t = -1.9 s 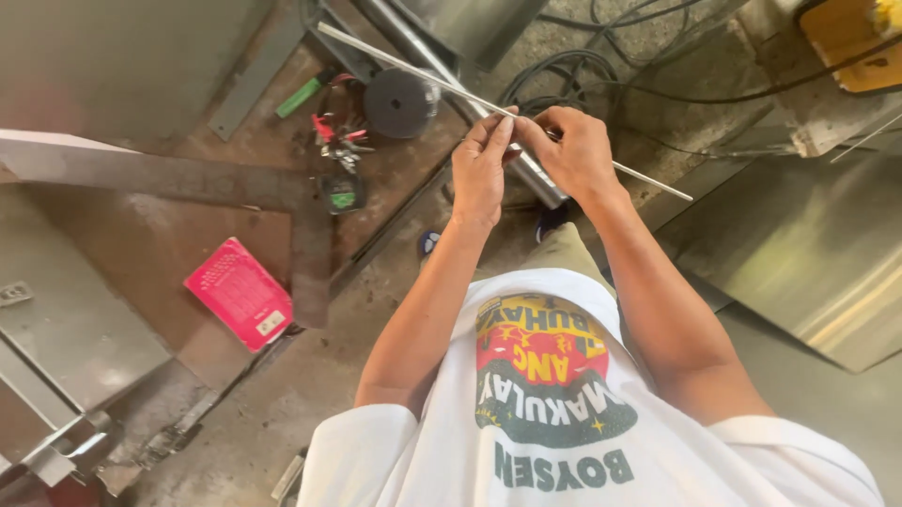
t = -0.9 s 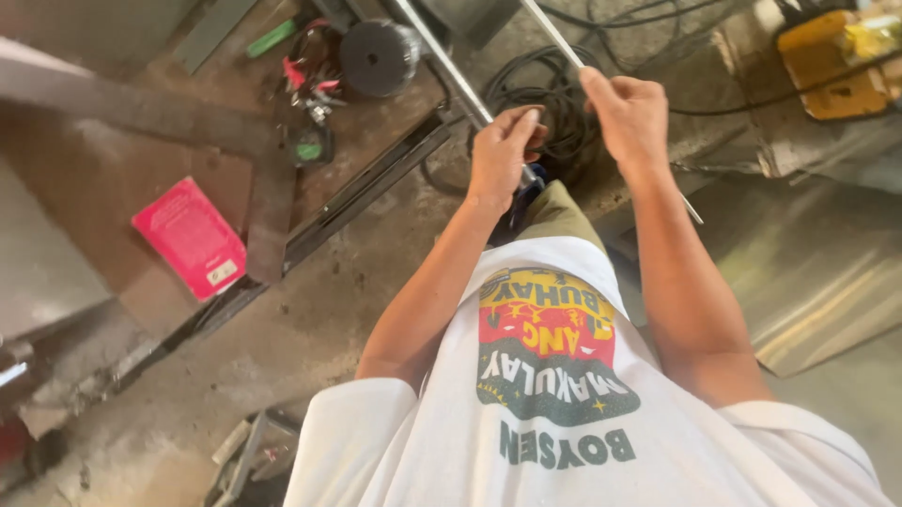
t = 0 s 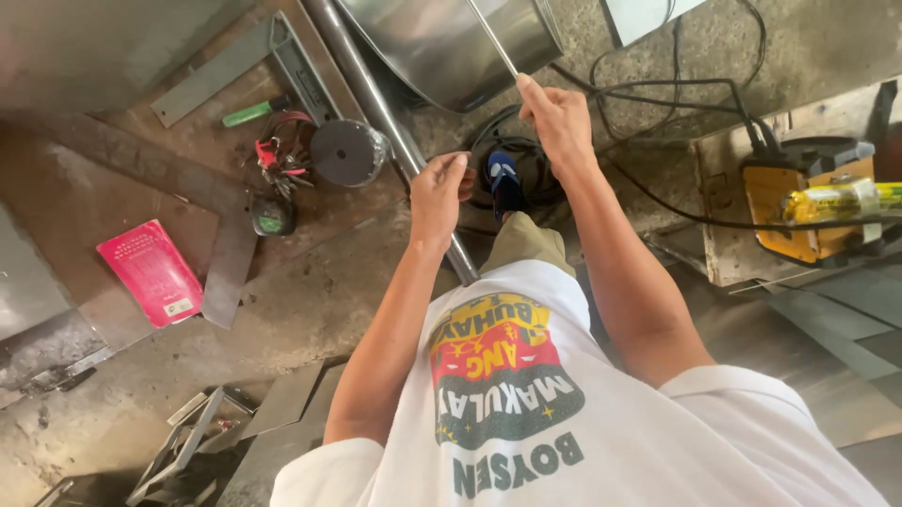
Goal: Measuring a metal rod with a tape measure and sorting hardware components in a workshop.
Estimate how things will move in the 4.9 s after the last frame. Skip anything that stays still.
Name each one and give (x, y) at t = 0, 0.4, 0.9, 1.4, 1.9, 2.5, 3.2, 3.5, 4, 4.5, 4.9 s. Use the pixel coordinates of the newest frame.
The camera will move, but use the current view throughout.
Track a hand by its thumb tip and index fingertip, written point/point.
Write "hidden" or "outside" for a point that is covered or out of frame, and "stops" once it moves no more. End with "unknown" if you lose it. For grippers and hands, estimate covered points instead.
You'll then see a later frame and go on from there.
thin metal rod: (500, 52) (498, 32) outside (382, 5) (502, 89) (410, 124) (376, 118) (397, 103) outside outside outside
left hand: (460, 157)/(468, 155) (453, 159)/(460, 155) (445, 182)/(428, 169) (446, 110)/(459, 96) (457, 109)/(467, 91) (376, 135)/(386, 128) (357, 115)/(366, 120) (374, 98)/(382, 104) (382, 105)/(392, 104) (376, 115)/(384, 115) (481, 92)/(489, 90)
right hand: (522, 79)/(526, 119) (528, 73)/(528, 115) (551, 50)/(544, 93) (461, 92)/(467, 135) (480, 98)/(502, 86) (509, 112)/(529, 98) (557, 95)/(568, 83) (535, 106)/(548, 103) (617, 52)/(611, 74) (655, 7)/(638, 26) outside/(573, 13)

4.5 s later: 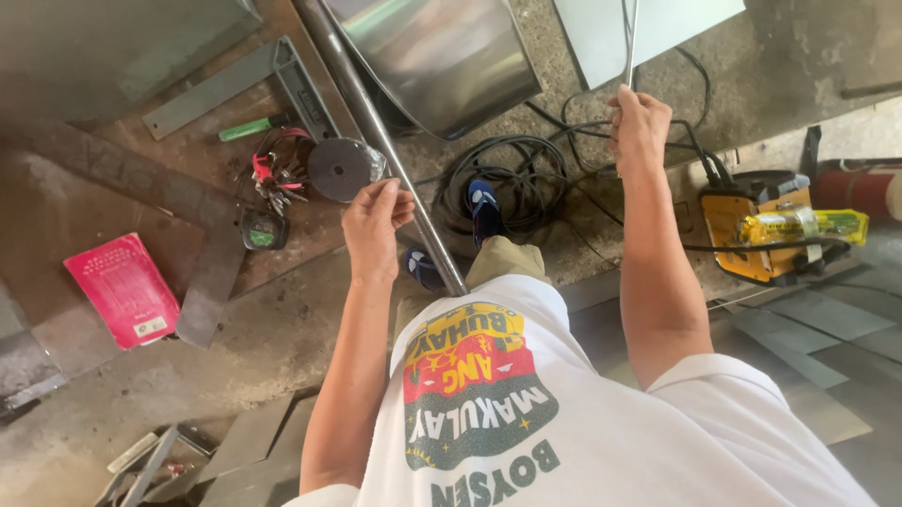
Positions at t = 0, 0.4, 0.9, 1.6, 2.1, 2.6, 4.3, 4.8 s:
thin metal rod: (634, 20) (589, 18) outside (265, 212) hidden hidden hidden hidden
left hand: (391, 185)/(397, 183) (486, 163)/(492, 160) (507, 174)/(505, 163) (272, 311)/(297, 304) (164, 426)/(176, 413) (178, 393)/(187, 385) (211, 307)/(218, 303) (209, 287)/(215, 284)
right hand: (625, 89)/(612, 104) (578, 85)/(558, 96) (538, 106)/(523, 118) (278, 222)/(288, 237) (153, 425)/(160, 425) (170, 392)/(176, 389) unknown

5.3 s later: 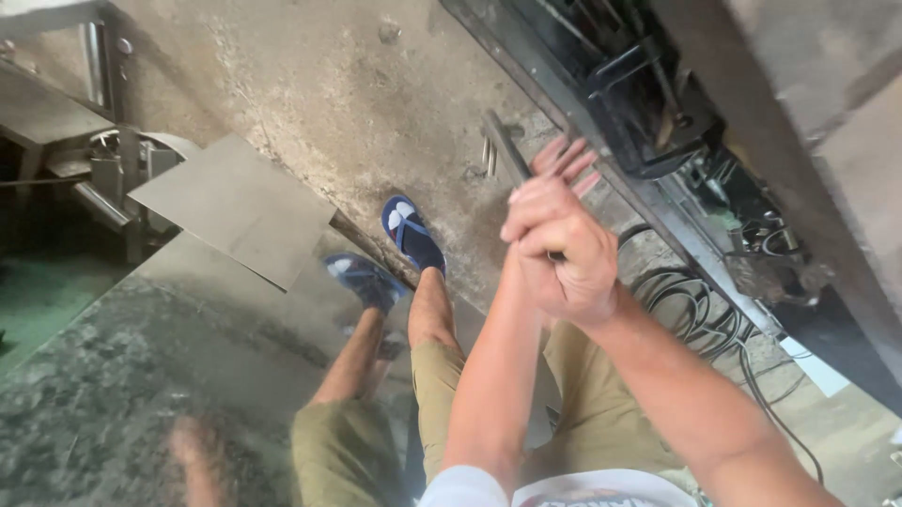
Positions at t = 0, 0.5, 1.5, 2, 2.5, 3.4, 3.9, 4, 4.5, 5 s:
steel tube tool with pins: (519, 172) (467, 227) outside outside outside outside hidden hidden hidden hidden
left hand: (540, 175)/(559, 139) (438, 216)/(464, 204) outside/(832, 506) outside (828, 476)/(803, 452) (729, 266)/(737, 269) (668, 219)/(675, 223) (663, 220)/(670, 225) (653, 225)/(664, 227) (648, 222)/(659, 223)
right hand: (515, 233)/(528, 247) (565, 360)/(543, 344) outside outside outside (765, 301)/(770, 288) (676, 229)/(683, 222) (670, 231)/(676, 225) (659, 236)/(665, 232) (649, 235)/(657, 231)

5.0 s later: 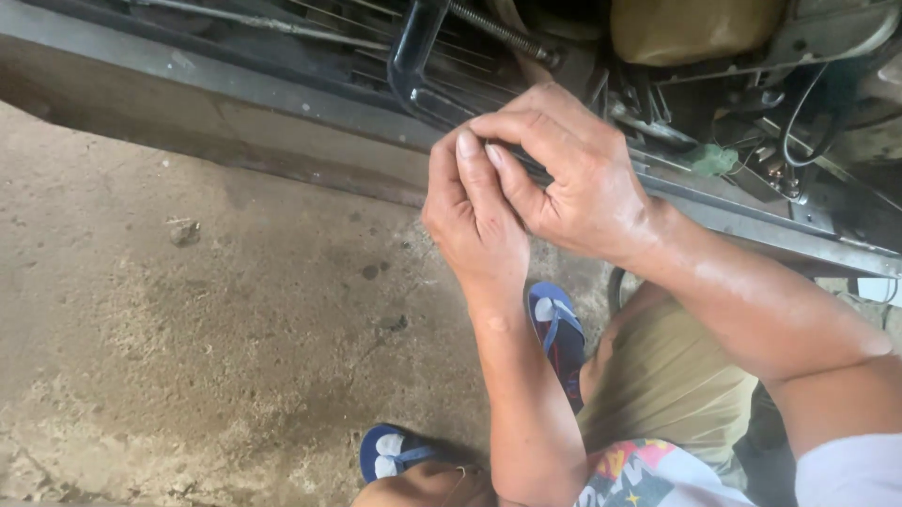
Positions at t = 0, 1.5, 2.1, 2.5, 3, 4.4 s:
left hand: (462, 139)/(485, 125) (482, 168)/(478, 153) (480, 144)/(475, 129) (508, 133)/(483, 119) (422, 88)/(379, 77) (436, 102)/(411, 85)
right hand: (488, 150)/(480, 127) (502, 51)/(501, 24) outside outside outside outside

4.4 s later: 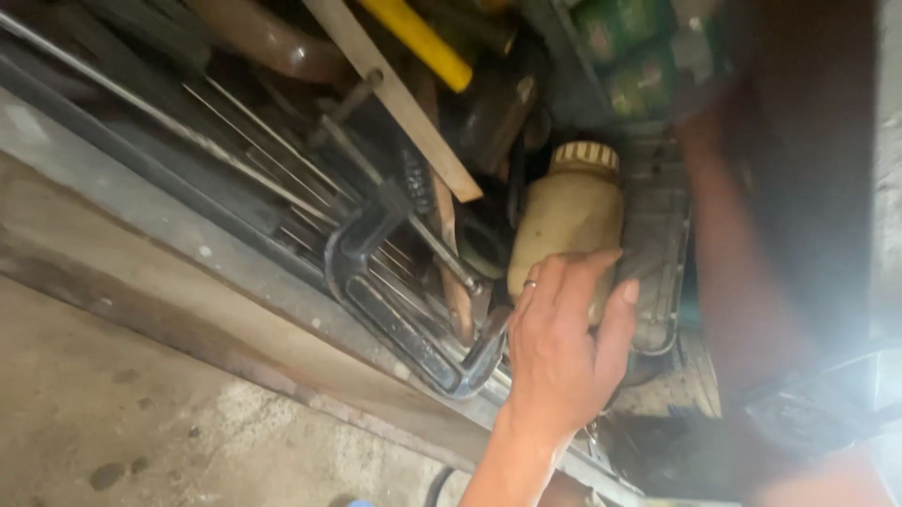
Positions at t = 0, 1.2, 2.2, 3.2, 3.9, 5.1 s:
left hand: (630, 285)/(615, 250) (639, 295)/(628, 272) (625, 303)/(610, 280) (653, 340)/(626, 265) unknown
right hand: (684, 76)/(726, 69) (720, 112)/(766, 117) (671, 61)/(704, 68) (739, 325)/(764, 283) unknown

